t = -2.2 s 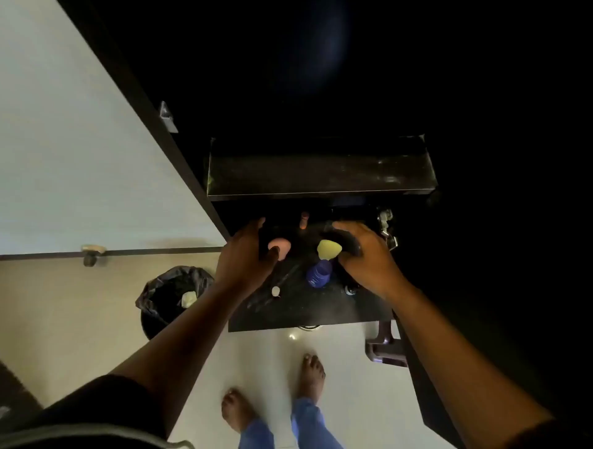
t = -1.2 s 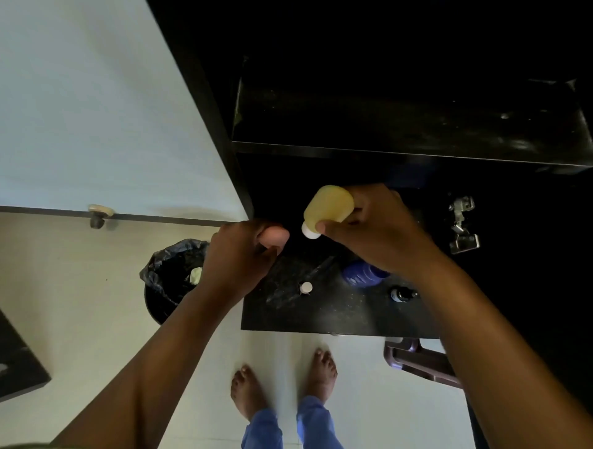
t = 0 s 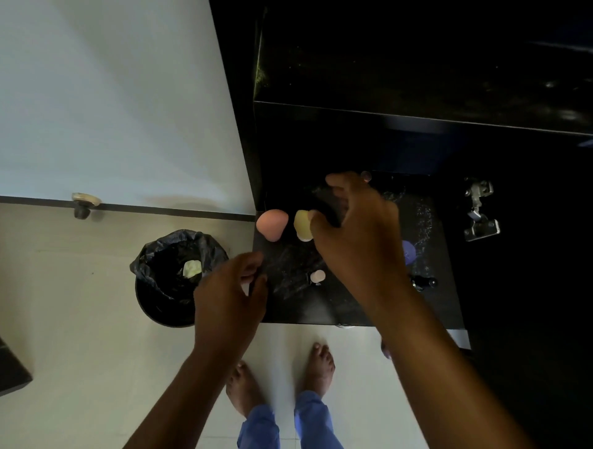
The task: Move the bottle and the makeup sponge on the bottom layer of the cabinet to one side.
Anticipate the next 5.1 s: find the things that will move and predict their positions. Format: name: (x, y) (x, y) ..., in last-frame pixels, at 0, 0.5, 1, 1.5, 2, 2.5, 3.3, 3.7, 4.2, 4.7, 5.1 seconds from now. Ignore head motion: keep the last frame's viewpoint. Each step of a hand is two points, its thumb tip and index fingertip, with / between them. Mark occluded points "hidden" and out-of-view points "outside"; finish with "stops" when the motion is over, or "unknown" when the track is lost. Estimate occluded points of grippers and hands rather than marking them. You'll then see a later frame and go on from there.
nail polish with white cap: (318, 277) (318, 277) (313, 273) (281, 266) (279, 254) stops
orange lip balm tube: (366, 177) (366, 177) (373, 183) (458, 207) (316, 259) (301, 265) stops
blue Nivea bottle: (408, 253) (408, 253) (408, 253) (408, 253) (408, 253) (408, 253) (408, 253) (387, 259) (368, 305) (270, 297) (270, 285)
small black bottle: (424, 282) (424, 282) (424, 282) (424, 282) (424, 282) (424, 282) (424, 282) (421, 286) (400, 295) (317, 293) (312, 294)
left hand: (262, 277)/(260, 253) (321, 285)/(311, 252) (316, 285)/(314, 268) (287, 277)/(284, 256) (281, 264)/(279, 245) (273, 274)/(268, 249) (384, 312)/(349, 261) (390, 278)/(358, 242) (367, 314)/(347, 288) (282, 304)/(259, 289) (286, 297)/(266, 277)
right hand: (314, 209)/(328, 177) (378, 191)/(381, 170) (359, 191)/(354, 181) (431, 212)/(441, 196) (310, 259)/(308, 248) (304, 260)/(299, 256) (392, 311)/(419, 305) (404, 287)/(428, 268) (388, 297)/(399, 283) (310, 297)/(317, 277) (305, 297)/(312, 278)

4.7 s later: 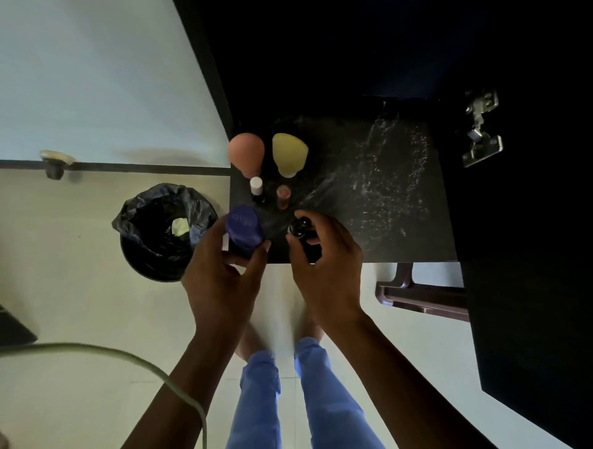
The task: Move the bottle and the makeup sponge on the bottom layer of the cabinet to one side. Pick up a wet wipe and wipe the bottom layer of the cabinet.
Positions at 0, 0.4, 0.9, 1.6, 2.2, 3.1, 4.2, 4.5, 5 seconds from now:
blue Nivea bottle: (245, 229) (247, 216) (240, 216) hidden hidden hidden hidden hidden hidden
left hand: (264, 242)/(239, 228) (269, 235)/(245, 215) (266, 241)/(236, 205) unknown
right hand: (294, 233)/(301, 212) (290, 236)/(296, 215) (287, 248)/(296, 209) unknown

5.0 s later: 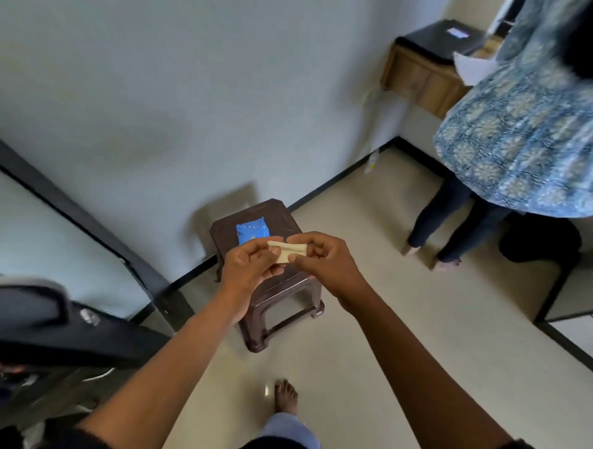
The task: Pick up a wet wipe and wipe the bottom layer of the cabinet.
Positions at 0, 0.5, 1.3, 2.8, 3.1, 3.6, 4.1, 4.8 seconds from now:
folded white wet wipe: (287, 251) (215, 406) (1, 398) (96, 289) (89, 267) (86, 260) (94, 250) (57, 272)
left hand: (277, 253)/(281, 244) (199, 394)/(212, 385) outside (106, 364)/(77, 339) (103, 358)/(75, 342) (103, 359)/(79, 344) (103, 356)/(81, 343) (99, 355)/(78, 341)
right hand: (292, 258)/(290, 244) (228, 411)/(225, 400) outside/(10, 387) (90, 313)/(100, 300) (80, 289)/(90, 272) (76, 283)/(85, 264) (76, 273)/(97, 255) (49, 292)/(56, 275)

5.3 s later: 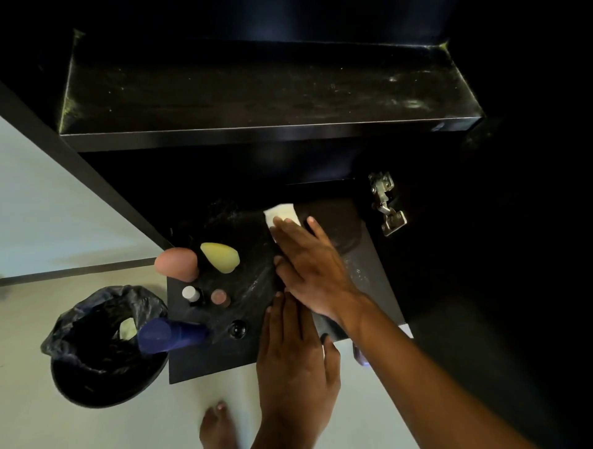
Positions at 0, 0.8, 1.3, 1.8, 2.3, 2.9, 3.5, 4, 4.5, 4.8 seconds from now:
folded white wet wipe: (281, 217) (356, 215) (358, 217) (357, 208) (369, 249) (373, 256) (392, 306) (326, 269) (347, 284) (373, 283)
left hand: (327, 348)/(297, 300) (322, 340)/(296, 301) (324, 340)/(296, 302) (323, 343)/(295, 304) (324, 343)/(295, 302) (333, 355)/(300, 302) (331, 394)/(296, 333) (329, 394)/(297, 333) (318, 395)/(292, 334) (316, 397)/(290, 334)
right hand: (279, 255)/(275, 224) (335, 243)/(346, 216) (327, 239)/(345, 222) (314, 232)/(346, 211) (340, 278)/(361, 255) (347, 287)/(366, 264) (371, 350)/(386, 316) (313, 313)/(318, 284) (330, 330)/(335, 295) (354, 322)/(360, 289)

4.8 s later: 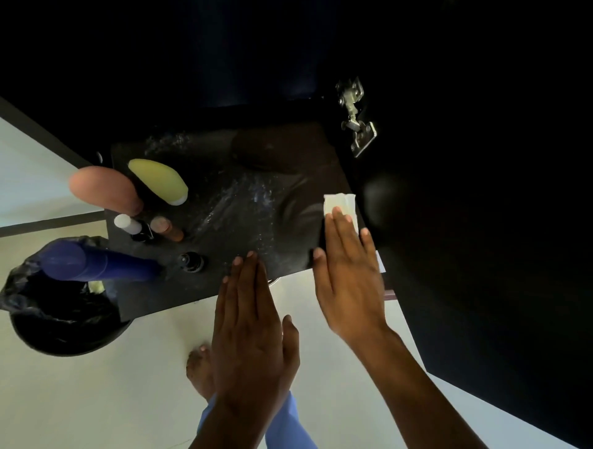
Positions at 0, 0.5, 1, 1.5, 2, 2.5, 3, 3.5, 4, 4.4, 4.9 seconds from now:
folded white wet wipe: (340, 208) (354, 220) (347, 241) (327, 205) (310, 157) (307, 163) (291, 157) (285, 130) (223, 138) (272, 255) (268, 244)
left hand: (282, 325)/(253, 266) (280, 324)/(251, 267) (277, 323)/(252, 267) (269, 327)/(251, 265) (267, 330)/(254, 265) (255, 307)/(252, 268) (258, 305)/(251, 265) (256, 305)/(247, 263) (269, 316)/(247, 267) (267, 335)/(228, 281) (260, 347)/(230, 288)
right hand: (319, 248)/(328, 217) (336, 259)/(347, 229) (330, 290)/(339, 253) (313, 246)/(314, 215) (302, 196)/(302, 166) (304, 200)/(299, 174) (283, 196)/(283, 165) (278, 171)/(278, 139) (245, 176)/(225, 151) (294, 298)/(269, 268) (288, 296)/(266, 259)

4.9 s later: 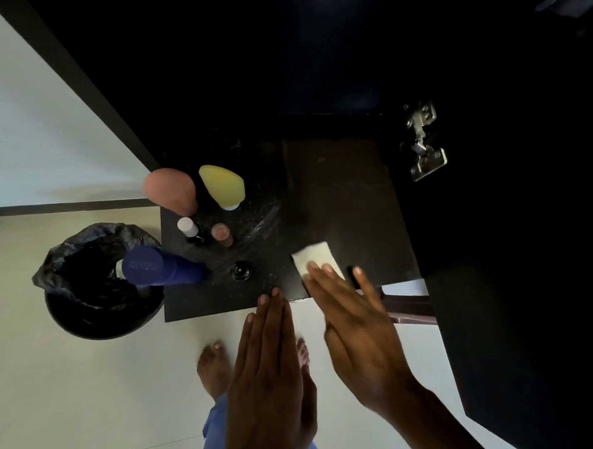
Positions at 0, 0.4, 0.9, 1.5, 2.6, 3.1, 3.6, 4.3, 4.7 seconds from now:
blue Nivea bottle: (162, 268) (162, 268) (162, 268) (162, 268) (162, 268) (162, 268) (162, 268) (170, 264) (180, 266)
folded white wet wipe: (315, 260) (332, 139) (321, 188) (293, 228) (308, 209) (278, 249) (277, 268) (264, 279) (264, 279)
left hand: (293, 364)/(272, 301) (291, 362)/(273, 303) (303, 366)/(277, 305) (300, 361)/(277, 299) (294, 374)/(275, 305) (296, 355)/(275, 304) (253, 349)/(255, 317) (216, 283)/(180, 267) (210, 289)/(180, 275)
right hand: (331, 318)/(312, 276) (328, 177)/(322, 148) (331, 230)/(312, 199) (314, 282)/(291, 244) (318, 252)/(302, 222) (310, 294)/(278, 265) (291, 316)/(270, 283) (234, 284)/(240, 252) (240, 282)/(248, 252)

